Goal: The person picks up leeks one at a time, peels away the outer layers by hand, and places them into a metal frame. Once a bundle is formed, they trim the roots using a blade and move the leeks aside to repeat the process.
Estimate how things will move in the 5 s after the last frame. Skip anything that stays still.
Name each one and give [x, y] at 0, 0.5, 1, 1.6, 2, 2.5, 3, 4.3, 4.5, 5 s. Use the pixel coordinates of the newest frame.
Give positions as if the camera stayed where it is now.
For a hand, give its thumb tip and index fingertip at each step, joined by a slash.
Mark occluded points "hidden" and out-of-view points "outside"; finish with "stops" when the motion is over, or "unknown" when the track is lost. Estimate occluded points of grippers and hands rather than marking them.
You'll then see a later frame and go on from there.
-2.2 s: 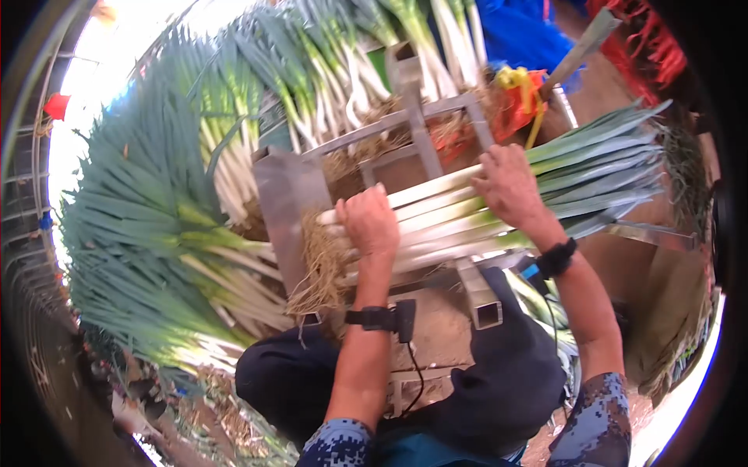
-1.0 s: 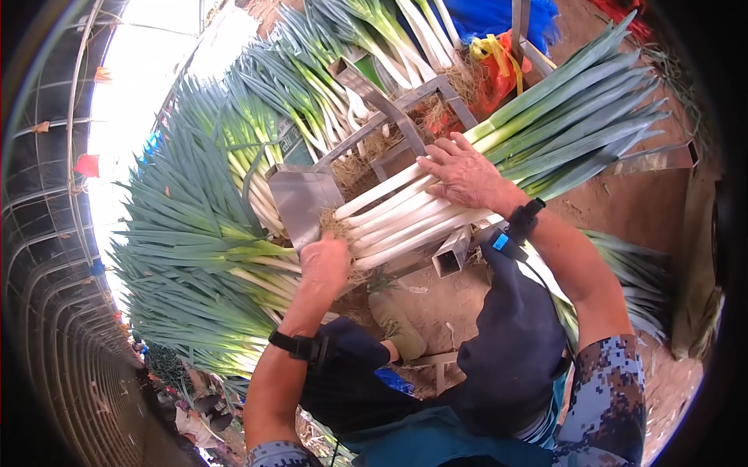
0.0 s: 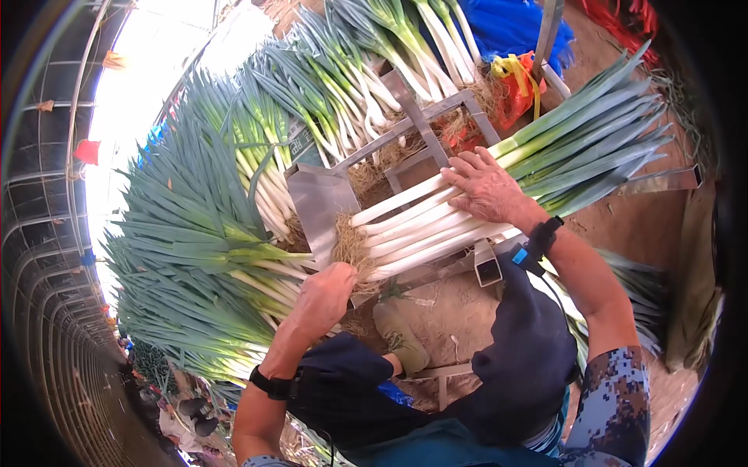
leek with long white stalk: [493, 151] [486, 156] [494, 151] [500, 150] [495, 150] [476, 134] [476, 134] [500, 145] [489, 154] [488, 144]
left hand: [352, 276]/[351, 273] [271, 340]/[271, 339] [270, 315]/[264, 306] [341, 278]/[340, 275] [331, 277]/[324, 277] [321, 284]/[314, 289] [281, 404]/[276, 400] [383, 233]/[373, 223] [382, 233]/[369, 219] [248, 307]/[252, 307]
right hand: [454, 201]/[448, 172] [455, 203]/[446, 172] [454, 201]/[447, 171] [454, 206]/[451, 169] [453, 207]/[444, 173] [417, 228]/[411, 222] [429, 213]/[419, 203] [476, 158]/[472, 150] [470, 173]/[458, 157] [504, 95]/[503, 81]

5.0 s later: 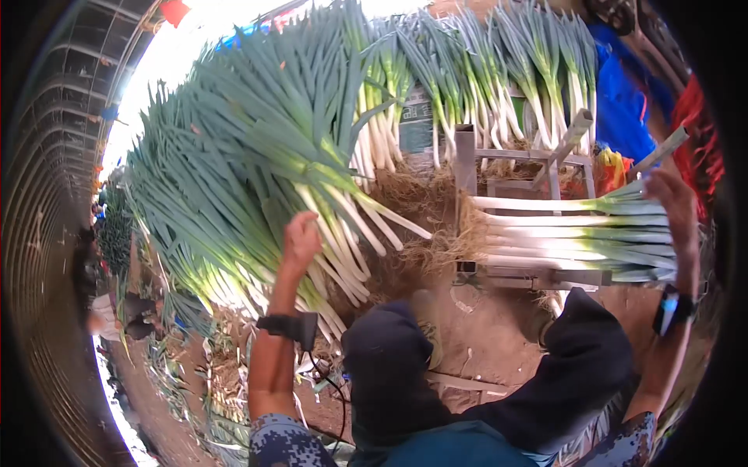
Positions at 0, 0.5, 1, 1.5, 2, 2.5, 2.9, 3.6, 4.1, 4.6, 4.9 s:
slender leek with dark leaves: hidden [287, 274] [276, 288] [246, 296] [275, 282] hidden hidden hidden hidden hidden hidden
leek with a drooping leaf: hidden hidden hidden hidden hidden [335, 188] [288, 206] [200, 357] [140, 362] [210, 313] [288, 291]
left hand: [321, 226]/[323, 229] [299, 278]/[290, 276] [277, 282]/[277, 280] [242, 290]/[245, 290] [299, 286]/[301, 285] [365, 186]/[361, 190] [298, 215]/[301, 208] [201, 368]/[193, 362] [143, 370]/[130, 363] [229, 333]/[214, 323] [300, 303]/[292, 301]
right hand: [653, 183]/[650, 175] [513, 318]/[515, 298] [492, 306]/[487, 291] [494, 313]/[492, 296] [483, 309]/[481, 291] [487, 320]/[488, 298] [462, 329]/[470, 315] [257, 455]/[254, 451] [271, 374]/[257, 333] [235, 285]/[236, 260] [383, 282]/[386, 279]

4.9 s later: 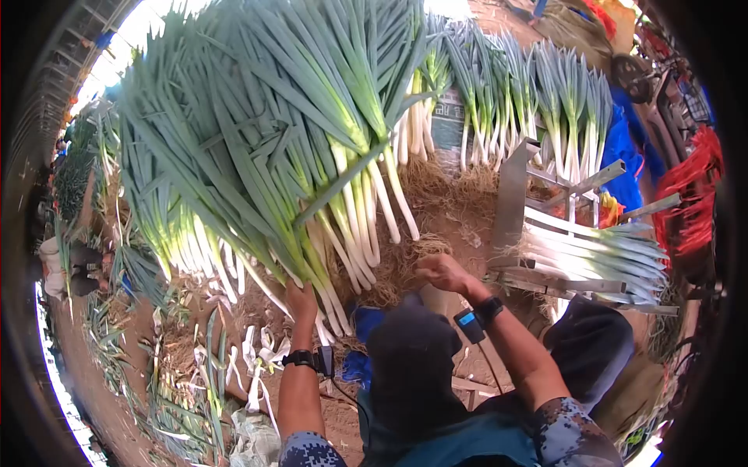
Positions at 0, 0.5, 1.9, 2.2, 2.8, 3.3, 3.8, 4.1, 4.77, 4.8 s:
leek with bright green neck: [379, 131] [385, 136] [409, 188] [565, 187] [638, 231] [628, 215] [605, 214] [594, 216] stops
left hand: [306, 282]/[294, 278] [313, 208]/[308, 184] [365, 344]/[369, 339] [396, 307]/[399, 290] [529, 217]/[527, 213] [550, 193]/[543, 189] [527, 191]/[523, 186] [520, 186]/[519, 186] [521, 191]/[520, 192] [521, 191]/[520, 192]
right hand: [420, 270]/[421, 267] [417, 228]/[419, 226] [439, 98]/[409, 97] [663, 141]/[641, 117] [665, 231]/[660, 225] [645, 222]/[638, 220] [612, 223]/[612, 208] [602, 222]/[602, 215] [606, 225]/[608, 222] [605, 226]/[608, 224]

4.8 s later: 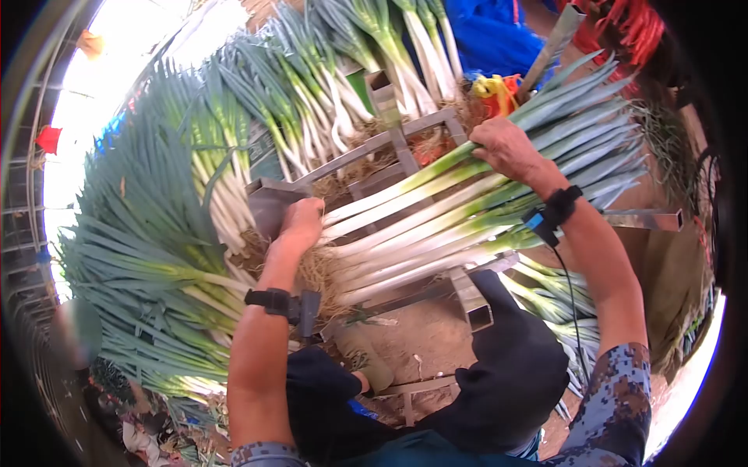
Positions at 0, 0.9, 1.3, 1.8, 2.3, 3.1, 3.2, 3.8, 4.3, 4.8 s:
leek with bright green neck: [435, 168] [419, 163] [426, 177] [432, 187] [425, 190] [433, 182] [435, 180] [435, 167] [440, 162] [440, 162]
thick leek with curved white stalk: hidden hidden hidden [171, 285] [171, 285] [144, 380] [153, 404] [171, 458] outside outside
left hand: [315, 216]/[319, 214] [332, 233]/[330, 232] [332, 235]/[318, 215] [328, 235]/[327, 211] [239, 301]/[240, 300] [180, 375]/[182, 367] [181, 394]/[186, 385] [196, 448]/[200, 434] outside outside
right hand: [475, 151]/[478, 142] [450, 156]/[456, 147] [456, 174]/[451, 160] [457, 188]/[450, 166] [457, 187]/[447, 166] [466, 181]/[454, 159] [466, 182]/[454, 160] [468, 173]/[460, 146] [530, 422]/[539, 457] unknown

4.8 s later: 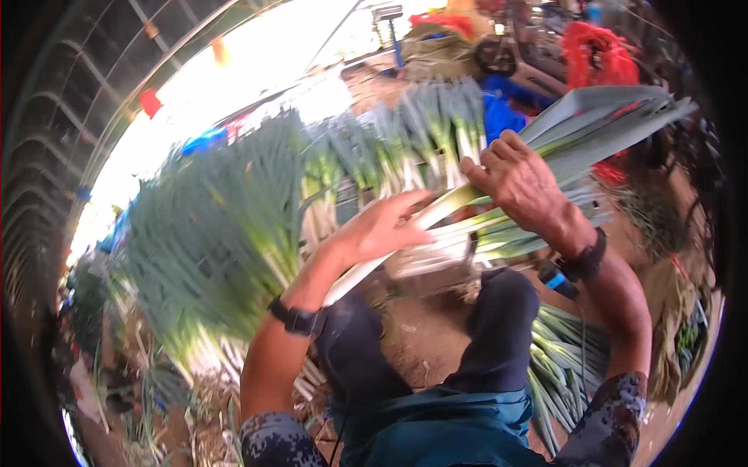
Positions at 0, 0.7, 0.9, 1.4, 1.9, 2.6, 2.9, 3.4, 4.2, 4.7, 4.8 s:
leek with bright green neck: [461, 200] [461, 200] [458, 197] [457, 217] [460, 215] [453, 218] [453, 218] [460, 216] hidden hidden hidden
thick leek with curved white stalk: [458, 198] [508, 163] [504, 165] [477, 174] [498, 171] [460, 194] [461, 207] [463, 212] [472, 214] [459, 215] [460, 212]
left hand: [428, 228]/[425, 204] [463, 220]/[461, 213] [455, 205]/[451, 198] [447, 220]/[446, 216] [447, 224]/[445, 219] [446, 223]/[444, 216] [446, 223]/[443, 215] [434, 211]/[431, 207] [436, 217]/[431, 216] [435, 216]/[429, 213] [434, 210]/[428, 207]
right hand: [486, 195]/[476, 163] [521, 159]/[518, 157] [521, 171]/[512, 157] [486, 177]/[482, 167] [507, 172]/[492, 153] [465, 194]/[462, 187] [463, 204]/[463, 200] [458, 207]/[460, 206] [478, 208]/[489, 204] [464, 217]/[467, 200] [464, 218]/[467, 200]

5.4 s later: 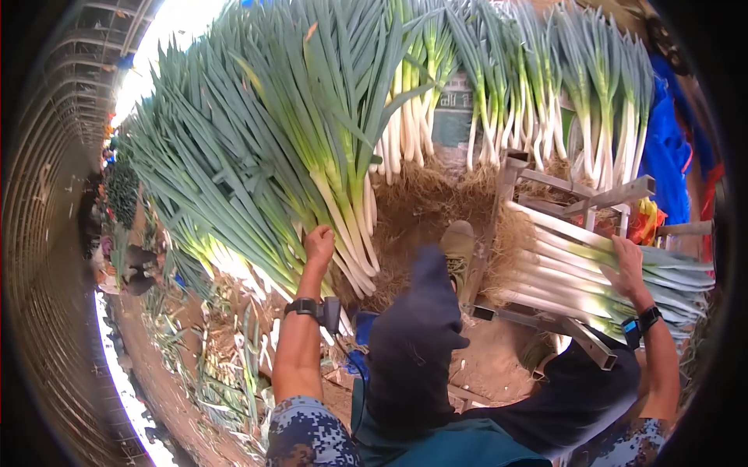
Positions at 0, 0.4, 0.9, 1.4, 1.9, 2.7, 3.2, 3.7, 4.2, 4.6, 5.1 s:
long leek with pale yellowish neck: [316, 173] [309, 174] [219, 162] [272, 182] [263, 188] [232, 351] [163, 417] outside hidden hidden [669, 252]
left hand: [330, 227]/[328, 223] [338, 217]/[329, 225] [262, 203]/[275, 196] [291, 213]/[298, 209] [284, 221]/[280, 206] [286, 314]/[265, 295] [265, 343]/[258, 325] [327, 381]/[327, 355] [477, 340]/[483, 304] [518, 237]/[526, 220] [568, 265]/[570, 249]

